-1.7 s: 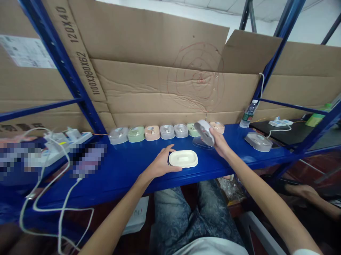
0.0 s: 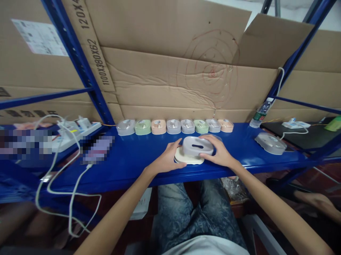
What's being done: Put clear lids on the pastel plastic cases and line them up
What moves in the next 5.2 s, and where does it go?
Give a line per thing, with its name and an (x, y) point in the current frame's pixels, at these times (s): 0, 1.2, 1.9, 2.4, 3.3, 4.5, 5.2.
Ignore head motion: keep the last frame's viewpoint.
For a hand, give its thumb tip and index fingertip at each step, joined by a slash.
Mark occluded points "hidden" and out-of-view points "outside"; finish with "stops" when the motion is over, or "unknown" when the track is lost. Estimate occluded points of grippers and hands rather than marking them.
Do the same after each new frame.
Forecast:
cream oval case base: (188, 157) (190, 160) (191, 158) (189, 159) (216, 146) (248, 142) (252, 142)
grey oval slotted case insert: (198, 147) (190, 154) (191, 154) (189, 155) (216, 143) (248, 138) (252, 139)
clear oval lid: hidden (204, 140) (191, 152) (190, 153) (216, 142) (248, 137) (252, 138)
left hand: (187, 165)/(183, 138) (188, 166)/(183, 138) (189, 166)/(185, 140) (188, 167)/(185, 140) (189, 166)/(184, 140) (189, 166)/(185, 146) (189, 166)/(186, 148)
right hand: (200, 155)/(198, 138) (204, 145)/(201, 133) (193, 164)/(186, 150) (191, 165)/(184, 150) (214, 149)/(217, 137) (245, 143)/(253, 134) (241, 138)/(251, 129)

